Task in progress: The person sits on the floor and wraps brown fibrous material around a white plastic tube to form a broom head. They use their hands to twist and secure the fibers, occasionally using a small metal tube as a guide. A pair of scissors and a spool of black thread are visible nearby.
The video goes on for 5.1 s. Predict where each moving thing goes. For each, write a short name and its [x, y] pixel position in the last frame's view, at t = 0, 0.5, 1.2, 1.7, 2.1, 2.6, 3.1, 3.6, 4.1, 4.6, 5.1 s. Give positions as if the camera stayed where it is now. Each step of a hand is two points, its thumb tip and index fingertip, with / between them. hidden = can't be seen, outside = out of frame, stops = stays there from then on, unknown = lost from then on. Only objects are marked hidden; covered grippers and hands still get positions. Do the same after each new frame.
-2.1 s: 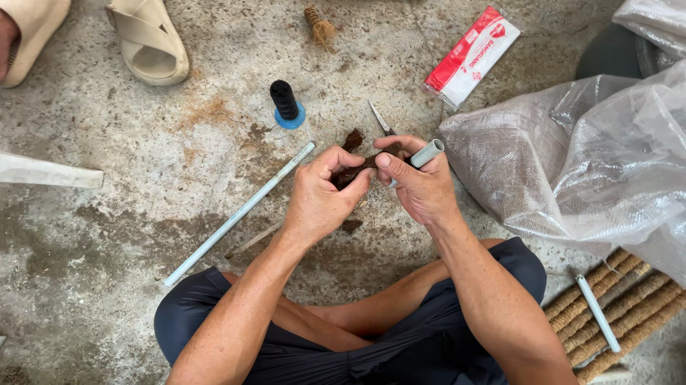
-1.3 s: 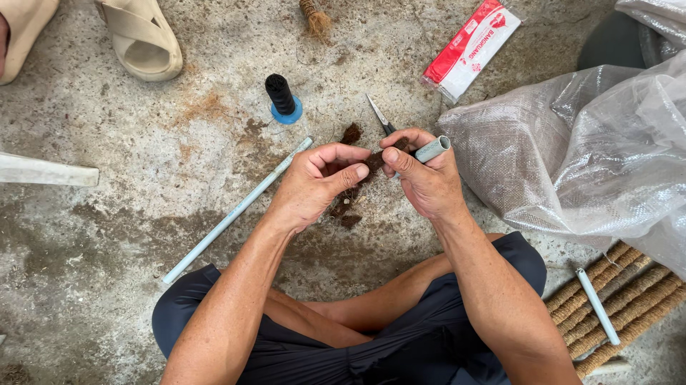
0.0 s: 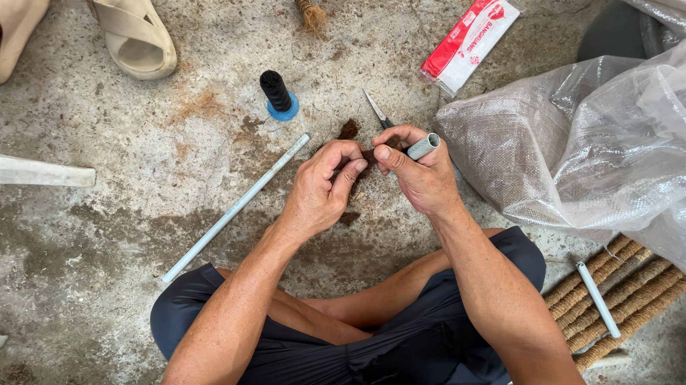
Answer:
short grey tube: [421, 148] [420, 148] [419, 149] [418, 147] [416, 149] [416, 147] [422, 163] [379, 194] [375, 206] [415, 165] [406, 146]
thin stick wrapped in brown fiber: [369, 156] [369, 158] [367, 160] [369, 156] [367, 157] [368, 155] [344, 138] [339, 139] [359, 172] [367, 192] [359, 167]
left hand: [363, 165]/[359, 158] [365, 166]/[366, 145] [370, 167]/[371, 164] [367, 169]/[359, 164] [368, 169]/[362, 163] [369, 172]/[363, 159] [348, 145]/[346, 145] [345, 141]/[336, 139] [362, 178]/[355, 181] [372, 201]/[367, 193] [362, 178]/[354, 172]
right hand: [383, 152]/[379, 141] [383, 151]/[379, 142] [383, 151]/[378, 143] [381, 149]/[377, 140] [379, 149]/[374, 141] [380, 148]/[376, 139] [371, 168]/[384, 160] [365, 190]/[374, 187] [368, 195]/[372, 193] [379, 177]/[406, 172] [381, 160]/[391, 164]

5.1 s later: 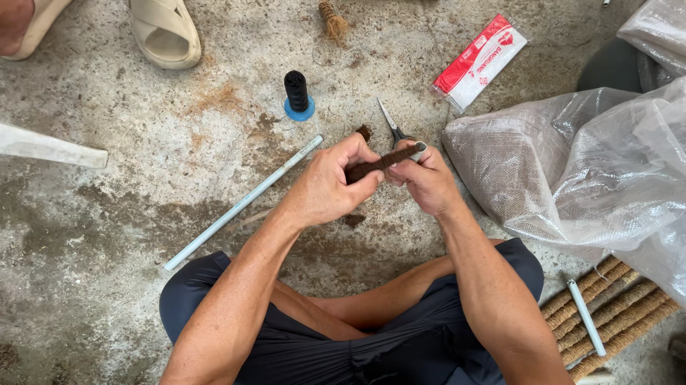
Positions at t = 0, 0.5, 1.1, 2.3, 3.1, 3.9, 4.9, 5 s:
short grey tube: [418, 151] [387, 189] [382, 211] [408, 163] [383, 213] [406, 160] [404, 187] [410, 175]
thin stick wrapped in brown fiber: [374, 167] [351, 142] [367, 172] [366, 152] [368, 177] [357, 144] [366, 190] [371, 198]
left hand: [376, 178]/[369, 171] [360, 147]/[352, 142] [363, 183]/[359, 180] [370, 158]/[364, 156] [355, 183]/[358, 188] [363, 153]/[352, 143] [370, 203]/[370, 193] [369, 210]/[369, 201]
right hand: [393, 163]/[402, 168] [363, 188]/[382, 192] [381, 202]/[386, 199] [376, 170]/[391, 178] [373, 195]/[383, 199] [377, 166]/[396, 178] [382, 189]/[398, 187] [382, 188]/[405, 185]

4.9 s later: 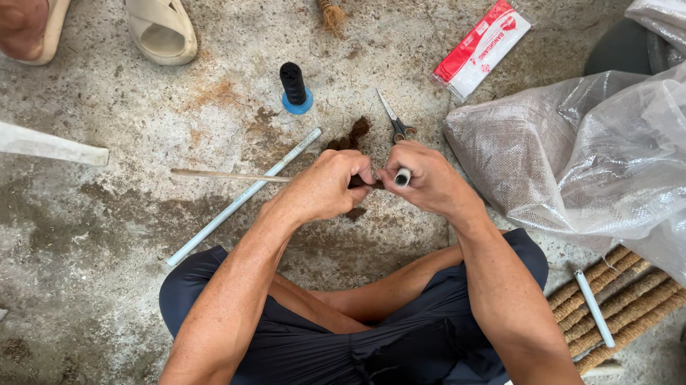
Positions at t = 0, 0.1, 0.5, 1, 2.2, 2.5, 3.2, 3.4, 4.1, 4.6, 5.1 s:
short grey tube: [402, 178] [408, 166] [413, 140] [379, 186] [424, 143] [428, 145] [430, 138] [428, 139] stops
thin stick wrapped in brown fiber: [364, 182] [370, 189] [373, 160] [363, 144] [378, 150] [379, 148] [380, 149] [380, 150] [378, 156] [384, 157] [382, 152]
left hand: [369, 195]/[368, 185] [367, 201]/[367, 193] [373, 169]/[370, 160] [365, 152]/[359, 145] [376, 157]/[369, 150] [376, 157]/[371, 147] [386, 164]/[383, 140] [383, 165]/[379, 153] [362, 145]/[381, 144] [372, 157]/[389, 162] [376, 157]/[389, 155]
right hand: [380, 180]/[397, 177] [381, 180]/[403, 176] [388, 159]/[399, 166] [359, 182]/[380, 184] [397, 164]/[400, 152] [396, 147]/[386, 138] [401, 135]/[407, 140] [397, 136]/[404, 143] [394, 144]/[397, 149] stops

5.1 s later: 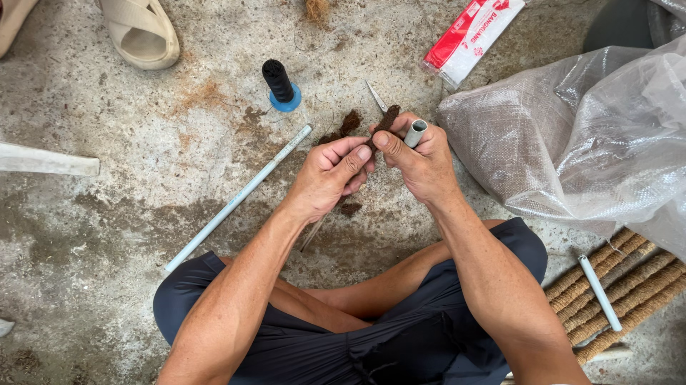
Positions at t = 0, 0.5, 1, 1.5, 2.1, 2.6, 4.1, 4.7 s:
short grey tube: [415, 134] [422, 129] [390, 167] [412, 139] [396, 146] [399, 141] [403, 152] [405, 152]
thin stick wrapped in brown fiber: [372, 145] [365, 137] [361, 136] [362, 132] [356, 141] [362, 148] [377, 168] [377, 167]
left hand: [366, 151]/[380, 148] [360, 143]/[373, 146] [358, 141]/[367, 142] [360, 143]/[367, 137] [354, 144]/[366, 134] [370, 211]/[375, 206] [333, 211]/[335, 196] [356, 199]/[343, 186]
right hand: [380, 137]/[388, 143] [394, 128]/[398, 139] [367, 158]/[390, 172] [373, 134]/[370, 126] [361, 141]/[360, 128] [369, 139]/[372, 127] [383, 163]/[380, 144] [383, 158]/[380, 147]

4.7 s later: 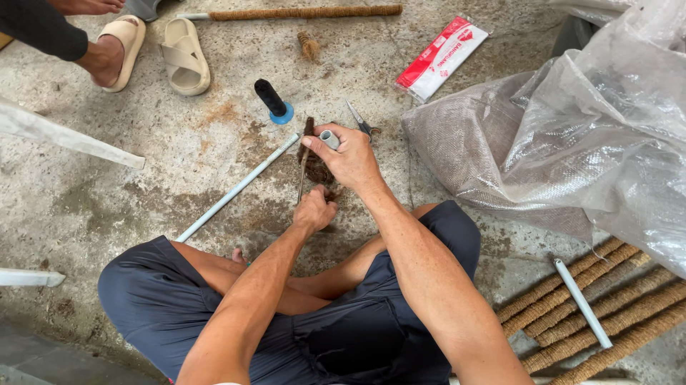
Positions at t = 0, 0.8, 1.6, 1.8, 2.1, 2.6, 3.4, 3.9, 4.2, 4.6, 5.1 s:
short grey tube: [329, 140] [320, 141] [309, 150] [305, 155] [289, 168] [284, 161] [292, 156] [292, 155] [288, 158] [288, 157] [293, 154]
thin stick wrapped in brown fiber: [305, 150] [290, 147] [283, 154] [281, 158] [269, 162] [264, 151] [271, 150] [270, 151] [267, 153] [265, 155] [271, 153]
small clump of brown fiber: [327, 197] [274, 157] [253, 130] [249, 131] [247, 126] [254, 145] [253, 136] [256, 133] [253, 133] [249, 137] [262, 146]
left hand: [332, 205]/[324, 195] [270, 170]/[270, 161] [259, 141]/[257, 123] [256, 139]/[251, 131] [255, 133]/[251, 134] [262, 147]/[259, 132] [255, 136]/[263, 136] [251, 132]/[261, 131] [244, 130]/[252, 132] [237, 130]/[244, 133] [262, 155]/[264, 151]
right hand: [305, 140]/[312, 137] [294, 142]/[303, 143] [284, 150]/[301, 154] [282, 155]/[290, 149] [267, 170]/[273, 155] [263, 160]/[273, 149] [266, 155]/[279, 152] [266, 154]/[281, 156] [263, 155]/[275, 153] [263, 156]/[270, 150] [269, 155]/[275, 147]

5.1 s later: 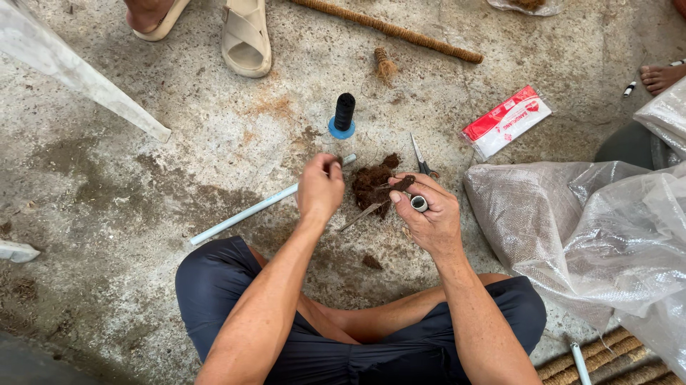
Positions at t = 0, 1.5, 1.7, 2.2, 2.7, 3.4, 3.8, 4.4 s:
short grey tube: [419, 203] [429, 197] [437, 187] [442, 183] [441, 183] [437, 187] [434, 190] [441, 195]
thin stick wrapped in brown fiber: [390, 194] [396, 189] [403, 180] [406, 178] [403, 177] [399, 181] [398, 184] [403, 187]
small clump of brown fiber: [336, 163] [366, 174] [370, 183] [397, 189] [392, 194] [385, 201] stops
left hand: [335, 173]/[334, 167] [372, 175]/[374, 162] [380, 186]/[382, 176] [397, 198]/[393, 197] [401, 200]/[399, 190] [403, 197]/[394, 195] [402, 196]/[395, 195] [402, 198]/[397, 200]
right hand: [390, 196]/[394, 187] [401, 190]/[402, 180] [408, 179]/[409, 173] [415, 176]/[416, 182] [412, 176]/[417, 187] [408, 181]/[414, 192] [407, 182]/[416, 194] [405, 194]/[409, 175]

